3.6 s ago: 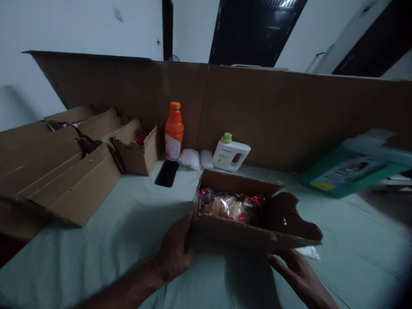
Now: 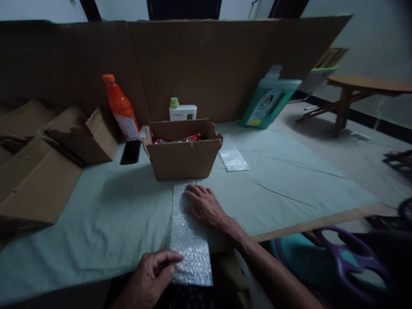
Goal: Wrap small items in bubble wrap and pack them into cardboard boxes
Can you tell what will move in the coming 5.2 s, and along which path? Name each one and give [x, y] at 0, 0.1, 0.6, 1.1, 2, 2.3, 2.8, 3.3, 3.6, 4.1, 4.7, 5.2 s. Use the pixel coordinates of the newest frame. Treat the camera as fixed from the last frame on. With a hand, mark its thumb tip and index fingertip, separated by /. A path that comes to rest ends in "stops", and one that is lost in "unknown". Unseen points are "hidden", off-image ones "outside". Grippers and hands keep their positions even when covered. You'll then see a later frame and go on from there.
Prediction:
long bubble wrap sheet: [191, 234] [192, 233] [192, 238] [193, 257] [195, 271] [194, 235] [193, 222] [190, 219] [189, 212] [190, 217] [191, 206] [184, 220]
short bubble wrap sheet: [232, 155] [232, 155] [231, 152] [209, 197] [191, 217] [191, 217] hidden hidden hidden hidden hidden hidden
left hand: [177, 265]/[180, 253] [177, 266]/[180, 260] [177, 274]/[181, 271] [185, 301]/[191, 302] outside [177, 244]/[187, 242] [184, 263]/[190, 235] [182, 244]/[188, 233] [183, 225]/[185, 214] [181, 230]/[184, 217] [175, 222]/[168, 204] [185, 229]/[183, 212]
right hand: [189, 209]/[184, 194] [197, 202]/[192, 191] [239, 166]/[235, 169] [220, 214]/[216, 217] [214, 270]/[201, 256] [240, 263]/[231, 251] [205, 252]/[195, 246] [208, 246]/[200, 231] [206, 239]/[199, 231] [203, 231]/[198, 221] [198, 215]/[192, 205] [195, 229]/[190, 217]

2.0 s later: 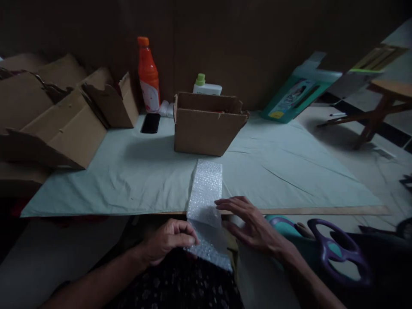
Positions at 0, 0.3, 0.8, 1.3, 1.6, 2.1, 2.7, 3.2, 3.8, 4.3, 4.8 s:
long bubble wrap sheet: [207, 219] [211, 193] [208, 187] [205, 186] [203, 181] [204, 185] [206, 176] [202, 184] [206, 187] stops
left hand: [197, 242]/[197, 245] [198, 195]/[203, 198] [198, 213]/[206, 194] [196, 200]/[203, 194] [198, 188]/[200, 180] [196, 191]/[200, 182] [193, 184]/[186, 171] [204, 186]/[201, 176] [206, 188]/[201, 177] [204, 178]/[200, 176] [204, 179]/[197, 173]
right hand: [223, 222]/[213, 210] [247, 219]/[242, 208] [215, 211]/[207, 205] [218, 206]/[214, 193] [217, 202]/[212, 194] [216, 195]/[212, 187] [211, 183]/[209, 174] [211, 190]/[208, 179] [214, 192]/[210, 187] [236, 177]/[223, 167] [218, 186]/[214, 176]

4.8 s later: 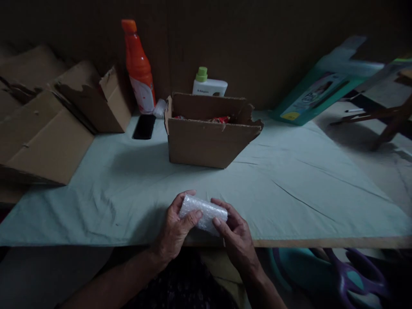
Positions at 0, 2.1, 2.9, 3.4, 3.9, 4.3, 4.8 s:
open cardboard box with a snack bag: [209, 131] [209, 120] [246, 116] [133, 164] [71, 147] [70, 125] [71, 131]
long bubble wrap sheet: [203, 215] hidden hidden [88, 109] stops
left hand: [200, 207]/[193, 192] [178, 140]/[188, 138] [210, 146]/[198, 112] [120, 221]/[103, 196] [97, 212]/[74, 191] [107, 189]/[87, 172] [106, 194]/[103, 179]

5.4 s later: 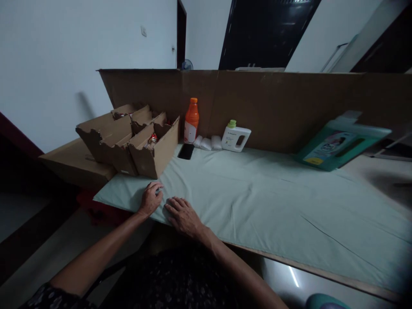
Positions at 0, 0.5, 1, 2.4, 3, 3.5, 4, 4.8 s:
long bubble wrap sheet: [164, 138] [164, 138] [164, 138] [164, 138] [177, 134] [190, 130] [197, 166] [199, 126]
right hand: [168, 220]/[164, 207] [168, 220]/[164, 207] [168, 219]/[164, 207] [175, 164]/[166, 156] [164, 140]/[168, 141] [194, 125]/[198, 126] [204, 165]/[203, 167] [191, 117]/[190, 119]

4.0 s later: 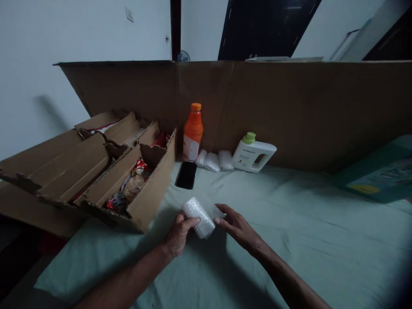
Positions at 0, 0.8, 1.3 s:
long bubble wrap sheet: [201, 216] [202, 149] hidden
left hand: [202, 218]/[203, 212] [195, 205]/[198, 197] [195, 205]/[199, 198]
right hand: [212, 219]/[210, 211] [189, 134]/[188, 135] [161, 148]/[161, 152]

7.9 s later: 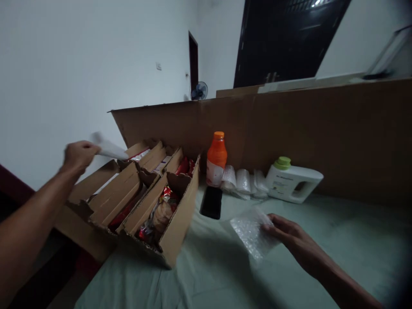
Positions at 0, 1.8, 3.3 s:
folded bubble wrap piece: [255, 233] [238, 263] [238, 263]
folded bubble wrap piece: [109, 149] [242, 242] [242, 242]
right hand: [262, 223]/[261, 230] [258, 197]/[255, 192] [276, 229]/[272, 228]

